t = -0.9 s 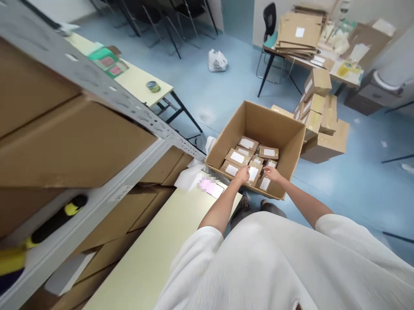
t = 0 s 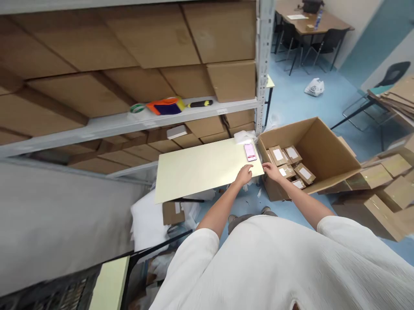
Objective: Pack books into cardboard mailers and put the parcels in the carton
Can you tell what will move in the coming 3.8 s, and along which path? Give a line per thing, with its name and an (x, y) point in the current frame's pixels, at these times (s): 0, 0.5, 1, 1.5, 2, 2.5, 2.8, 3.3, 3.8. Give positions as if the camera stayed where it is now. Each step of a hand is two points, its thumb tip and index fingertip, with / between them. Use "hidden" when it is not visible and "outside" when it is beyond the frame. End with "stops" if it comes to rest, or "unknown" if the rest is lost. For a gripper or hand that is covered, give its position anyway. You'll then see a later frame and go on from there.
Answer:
left hand: (249, 172)/(254, 166) (185, 194)/(189, 184) (115, 255)/(114, 243) outside outside outside outside outside outside
right hand: (263, 168)/(261, 166) (202, 183)/(198, 181) (130, 224)/(126, 228) (60, 294)/(54, 304) outside outside outside outside outside

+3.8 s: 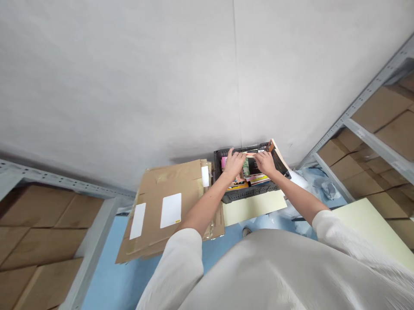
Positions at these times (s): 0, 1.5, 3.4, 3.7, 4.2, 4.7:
small peach-covered book: (250, 155) (378, 227) (365, 229) (367, 226) (360, 217) (358, 217)
left hand: (241, 159)/(246, 157) (370, 218)/(367, 221) (351, 229)/(357, 229) (363, 229)/(362, 225) (348, 211)/(351, 211) (347, 217)/(350, 215)
right hand: (254, 158)/(252, 157) (389, 239)/(379, 235) (367, 232)/(366, 233) (375, 231)/(369, 230) (365, 223)/(361, 222) (360, 226)/(358, 223)

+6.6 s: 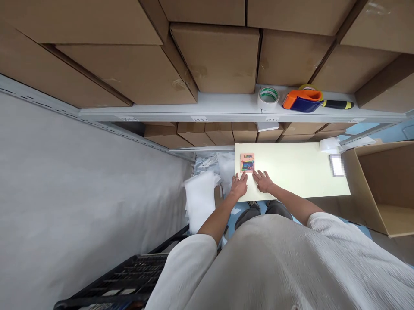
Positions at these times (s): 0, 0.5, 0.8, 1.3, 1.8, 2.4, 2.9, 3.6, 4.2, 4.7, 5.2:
small peach-covered book: (247, 163) (243, 154) stops
black and yellow utility knife: (337, 104) (337, 104) (337, 104) (337, 104) (337, 104) (334, 107) (328, 163) (327, 169) (331, 174) stops
orange and blue tape dispenser: (303, 101) (303, 101) (303, 101) (303, 101) (303, 101) (303, 101) (303, 101) (303, 101) (303, 101) (301, 100) (316, 144)
left hand: (246, 186)/(249, 175) (248, 178)/(245, 164) (248, 179)/(246, 165) (242, 183)/(244, 173) (265, 188)/(263, 181) (282, 192)/(277, 182) (282, 193)/(277, 183) (281, 194)/(276, 182) (271, 195)/(268, 183) (269, 191)/(267, 183) (269, 192)/(268, 186)
right hand: (258, 186)/(251, 174) (252, 176)/(246, 163) (251, 176)/(245, 163) (264, 182)/(261, 172) (334, 119)/(331, 114) (336, 110)/(333, 105) (327, 168)/(326, 165) (324, 174)/(322, 170) (316, 114)/(314, 99) (307, 109)/(304, 102) (314, 154)/(315, 150)

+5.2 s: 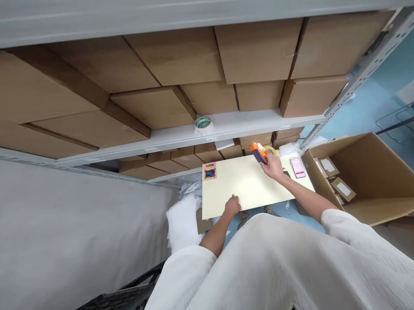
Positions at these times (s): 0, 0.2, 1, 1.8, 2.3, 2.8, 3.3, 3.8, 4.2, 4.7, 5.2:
orange and blue tape dispenser: (261, 153) (270, 169) (275, 172) stops
translucent white wrapping sheet: hidden hidden hidden hidden hidden hidden hidden (183, 213) (183, 214) (170, 221) (178, 209)
left hand: (237, 206)/(238, 200) (237, 208)/(238, 200) (236, 206)/(238, 200) (227, 209)/(226, 200) (209, 235)/(207, 226) (188, 245)/(184, 238) (183, 230)/(179, 228) (192, 221)/(188, 219) (195, 223)/(191, 221) (187, 222)/(184, 219) (185, 224)/(184, 217)
right hand: (262, 162)/(264, 159) (270, 176)/(271, 173) (271, 179)/(273, 175) (244, 187)/(243, 187) (214, 208)/(214, 208) (187, 218)/(187, 216) (186, 205)/(186, 204) (188, 203)/(188, 201) (187, 204)/(186, 202) (175, 210)/(175, 210) (190, 200)/(189, 197)

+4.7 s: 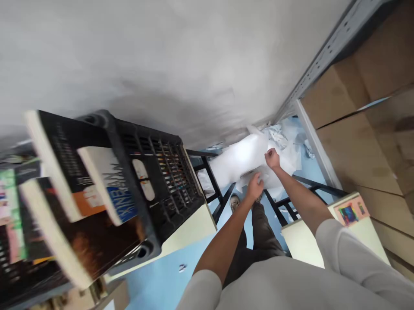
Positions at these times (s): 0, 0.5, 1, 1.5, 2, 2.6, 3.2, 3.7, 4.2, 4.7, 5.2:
small peach-covered book: (351, 212) (351, 212) (351, 212) (351, 212) (351, 212) (351, 212) (351, 212) (341, 206) (337, 229) (332, 254) (323, 255)
translucent white wrapping sheet: (255, 155) (295, 192) (321, 239) (319, 241) (311, 235) stops
left hand: (261, 181)/(263, 173) (279, 213)/(286, 206) (307, 253)/(316, 244) (308, 256)/(316, 242) (304, 253)/(317, 239) (302, 240)/(312, 234) (299, 237)/(311, 235) (298, 238)/(312, 237) (296, 237)/(311, 236) (297, 236)/(312, 234) (307, 255)/(319, 248)
right hand: (267, 154)/(266, 153) (311, 207)/(310, 197) (329, 270)/(332, 255) (328, 284)/(327, 272) (323, 278)/(325, 267) (320, 274)/(323, 265) (337, 232)/(336, 228) (331, 207)/(340, 214) unknown

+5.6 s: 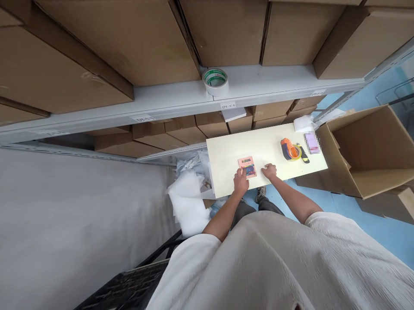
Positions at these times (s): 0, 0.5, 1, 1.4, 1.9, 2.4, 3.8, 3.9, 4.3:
small peach-covered book: (247, 168) (247, 168) (246, 165) (247, 165) (245, 165) (236, 168) (253, 163) (255, 162) (257, 162)
translucent white wrapping sheet: (248, 168) (248, 165) (243, 165) (245, 165) (243, 165) (236, 168) (248, 165) (250, 165) (252, 164)
left hand: (246, 180)/(246, 169) (244, 179)/(246, 169) (242, 178)/(247, 168) (245, 179)/(250, 170) (251, 171)/(248, 169) (234, 171)/(235, 170) (250, 172)/(249, 165) (253, 171)/(252, 165) (254, 170)/(254, 165)
right hand: (263, 169)/(265, 167) (258, 170)/(258, 165) (251, 173)/(247, 168) (258, 171)/(256, 166) (252, 162)/(253, 168) (239, 166)/(239, 170) (260, 166)/(260, 163) (262, 165)/(262, 162) (264, 160)/(265, 158)

